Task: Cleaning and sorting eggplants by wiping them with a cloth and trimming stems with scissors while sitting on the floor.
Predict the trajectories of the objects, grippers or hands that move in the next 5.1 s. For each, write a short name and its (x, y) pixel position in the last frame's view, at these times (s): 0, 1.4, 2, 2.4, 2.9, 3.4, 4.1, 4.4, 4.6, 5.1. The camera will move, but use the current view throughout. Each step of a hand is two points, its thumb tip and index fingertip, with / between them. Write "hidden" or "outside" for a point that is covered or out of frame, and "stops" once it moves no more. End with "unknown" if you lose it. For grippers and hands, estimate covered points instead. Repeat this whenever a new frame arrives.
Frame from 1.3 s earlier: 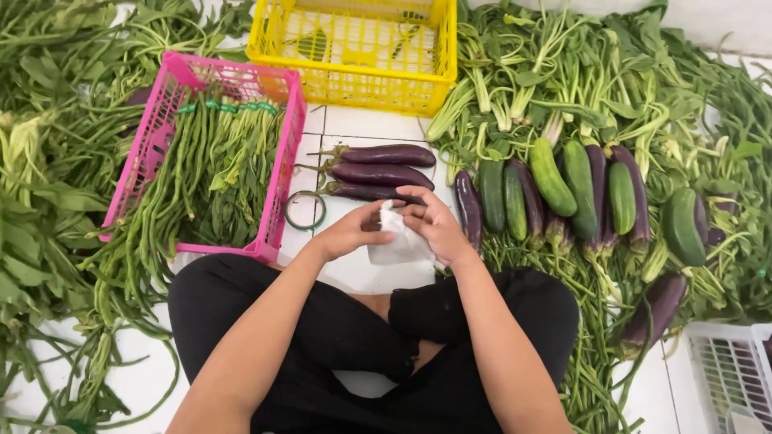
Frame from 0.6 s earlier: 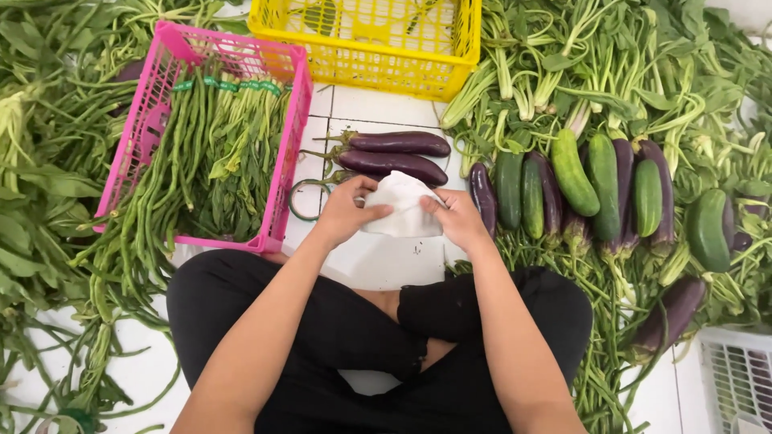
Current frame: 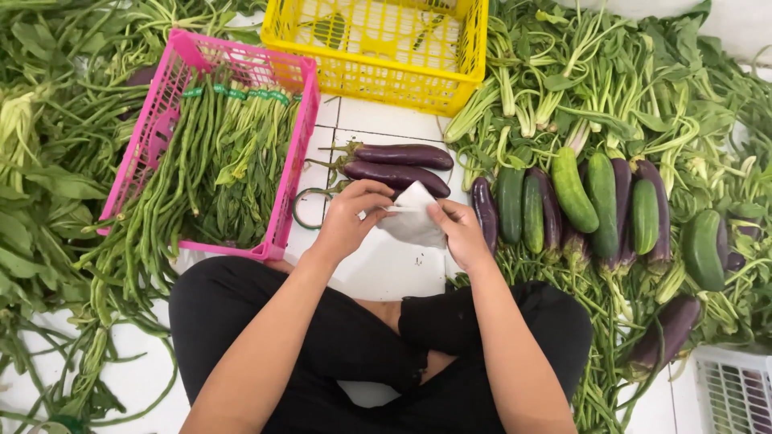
white cloth: (413, 216) (395, 233) (409, 224) (405, 215) (398, 208) (424, 220) (483, 208) (490, 200) stops
long purple eggplant: (391, 197) (391, 197) (391, 197) (391, 197) (391, 197) (391, 197) (391, 197) (422, 196) (433, 197) (443, 211)
left hand: (388, 209)/(392, 205) (395, 215)/(373, 205) (389, 213)/(382, 210) (371, 189)/(401, 206) (399, 221)/(400, 201) (395, 232)/(400, 204) (382, 209)/(390, 191) (388, 206)/(393, 191) (390, 212)/(395, 193) (364, 185)/(380, 188)
right hand: (431, 206)/(428, 218) (401, 232)/(402, 222) (417, 208)/(416, 216) (420, 211)/(407, 233) (439, 205)/(395, 218) (420, 222)/(428, 204) (489, 194)/(497, 188) (495, 186)/(503, 182) (505, 179)/(512, 175) (522, 179)/(517, 178)

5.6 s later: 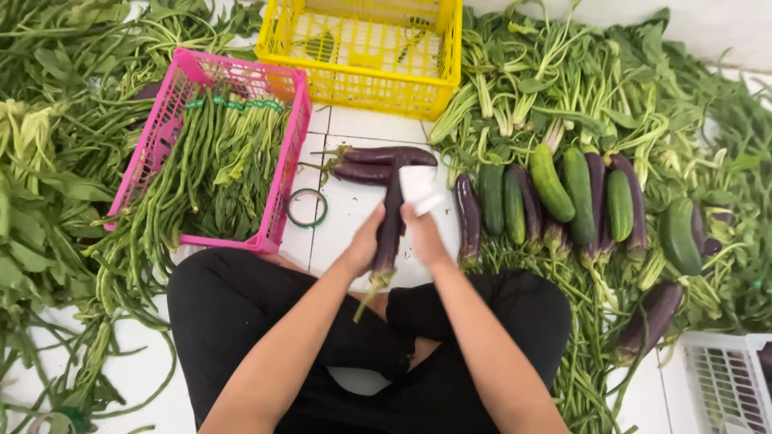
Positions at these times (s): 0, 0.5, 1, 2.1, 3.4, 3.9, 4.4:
white cloth: (420, 189) (380, 228) (404, 199) (382, 218) (402, 198) (387, 227) (436, 190)
long purple eggplant: (391, 223) (373, 210) (392, 225) (386, 207) (401, 227) (389, 219) (407, 232)
left hand: (382, 194)/(400, 221) (371, 197)/(377, 188) (378, 199)/(400, 221) (370, 208)/(383, 204) (396, 221)/(401, 214) (378, 212)/(399, 238) (393, 212)/(413, 239)
right hand: (396, 203)/(397, 203) (377, 245)/(378, 210) (397, 221)/(398, 200) (377, 249)/(375, 207) (404, 213)/(405, 180) (390, 251)/(382, 213) (422, 198)/(423, 189)

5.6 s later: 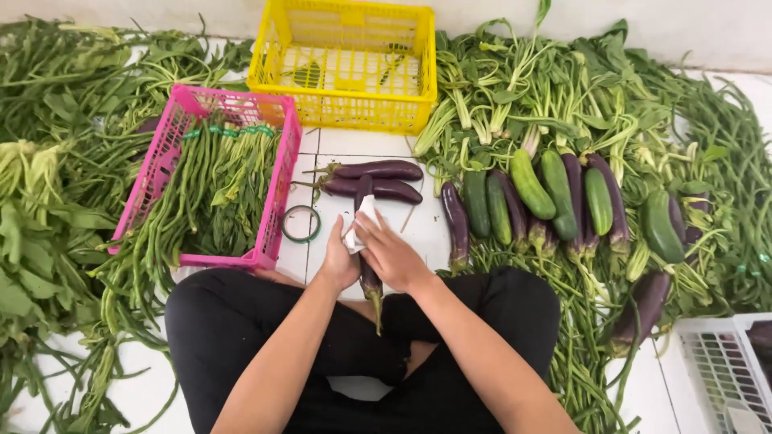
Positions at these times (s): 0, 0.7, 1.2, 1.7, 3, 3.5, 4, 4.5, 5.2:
white cloth: (362, 225) (390, 217) (384, 215) (377, 220) (379, 213) (374, 207) (387, 202) (371, 208) (379, 201)
long purple eggplant: (367, 239) (378, 257) (374, 249) (371, 250) (379, 245) (369, 243) (375, 246) (376, 233) (375, 237)
left hand: (337, 217)/(368, 218) (360, 222)/(392, 254) (342, 219)/(380, 219) (340, 216)/(373, 215) (365, 221)/(381, 214) (357, 215)/(365, 202) (370, 218)/(380, 205) (360, 212)/(371, 204) (370, 215)/(380, 206)
right hand: (364, 250)/(352, 223) (368, 243)/(374, 228) (364, 245)/(370, 217) (362, 245)/(361, 217) (367, 249)/(366, 208) (368, 237)/(360, 209) (378, 236)/(373, 203) (367, 245)/(357, 218) (367, 241)/(359, 211)

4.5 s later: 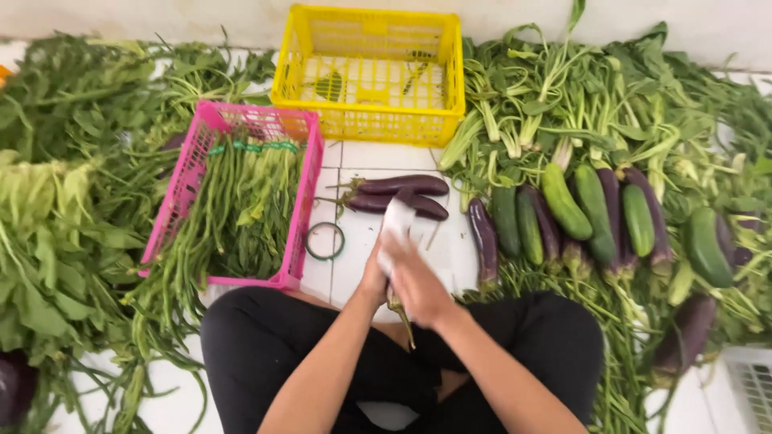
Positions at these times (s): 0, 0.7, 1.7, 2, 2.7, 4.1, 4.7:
white cloth: (396, 229) (402, 221) (420, 194) (402, 214) (387, 221) (424, 195) (431, 198)
left hand: (381, 229)/(392, 219) (391, 233)/(402, 222) (393, 228)/(392, 215) (384, 229)/(390, 219) (370, 225)/(387, 224) (401, 224)/(402, 214) (406, 233)/(404, 220)
right hand: (391, 268)/(380, 239) (390, 262)/(382, 231) (407, 215)/(405, 191) (387, 247)/(384, 214) (381, 259)/(367, 222) (415, 212)/(419, 182) (418, 211)/(419, 192)

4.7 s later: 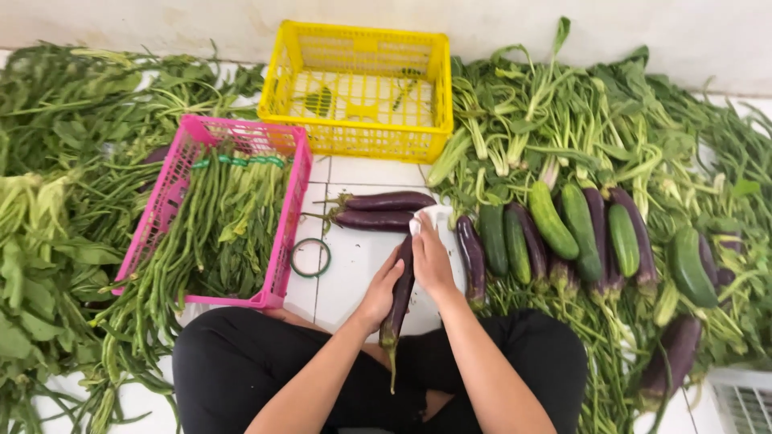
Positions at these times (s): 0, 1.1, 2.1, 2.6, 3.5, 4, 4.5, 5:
white cloth: (427, 222) (416, 244) (385, 262) (403, 252) (401, 253) (410, 232) (411, 235) (422, 231)
long purple eggplant: (402, 283) (396, 271) (385, 277) (394, 279) (392, 279) (395, 280) (398, 284) (404, 280)
left hand: (402, 257)/(400, 243) (385, 253)/(386, 233) (370, 250)/(369, 244) (379, 250)/(385, 239) (385, 253)/(384, 253) (386, 256)/(398, 258) (397, 264)/(402, 261) (403, 262)/(410, 258)
right hand: (414, 235)/(415, 215) (404, 246)/(403, 239) (387, 274)/(376, 251) (405, 245)/(422, 234) (397, 264)/(403, 253) (401, 246)/(404, 242) (408, 246)/(405, 240) (414, 237)/(412, 233)

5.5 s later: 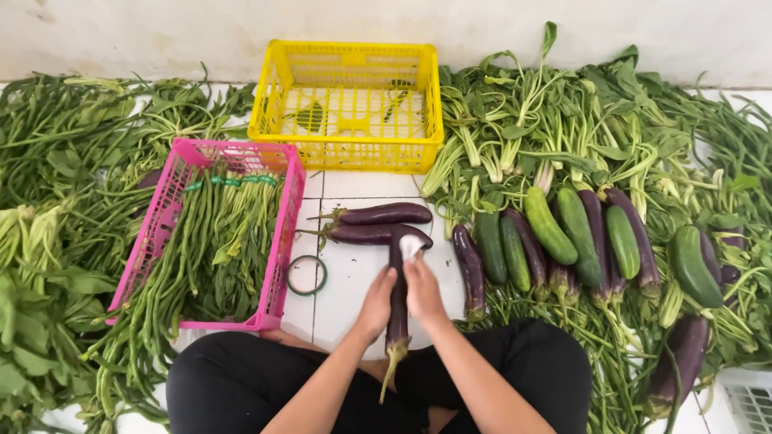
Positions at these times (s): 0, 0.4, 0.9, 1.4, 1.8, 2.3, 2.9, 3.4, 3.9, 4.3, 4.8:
white cloth: (411, 246) (378, 272) (383, 256) (396, 241) (374, 294) (394, 240) (400, 227) (397, 257) (386, 254) (405, 241) (402, 259)
long purple eggplant: (397, 289) (373, 286) (382, 290) (392, 297) (359, 283) (383, 293) (388, 297) (397, 303) (392, 290) stops
left hand: (403, 268)/(404, 262) (364, 263)/(367, 260) (377, 266)/(376, 265) (382, 272)/(392, 276) (344, 275)/(367, 273) (370, 265)/(391, 287) (377, 272)/(393, 295) (387, 282)/(410, 294) (380, 275)/(409, 276) (376, 263)/(390, 282) (389, 268)/(388, 267)
right hand: (404, 259)/(403, 254) (378, 298)/(371, 273) (380, 271)/(383, 251) (400, 253)/(399, 230) (381, 333)/(359, 306) (384, 265)/(375, 240) (391, 257)/(382, 239) (424, 236)/(401, 241) (423, 241)/(397, 251) (401, 244)/(407, 244) (390, 276)/(393, 246)

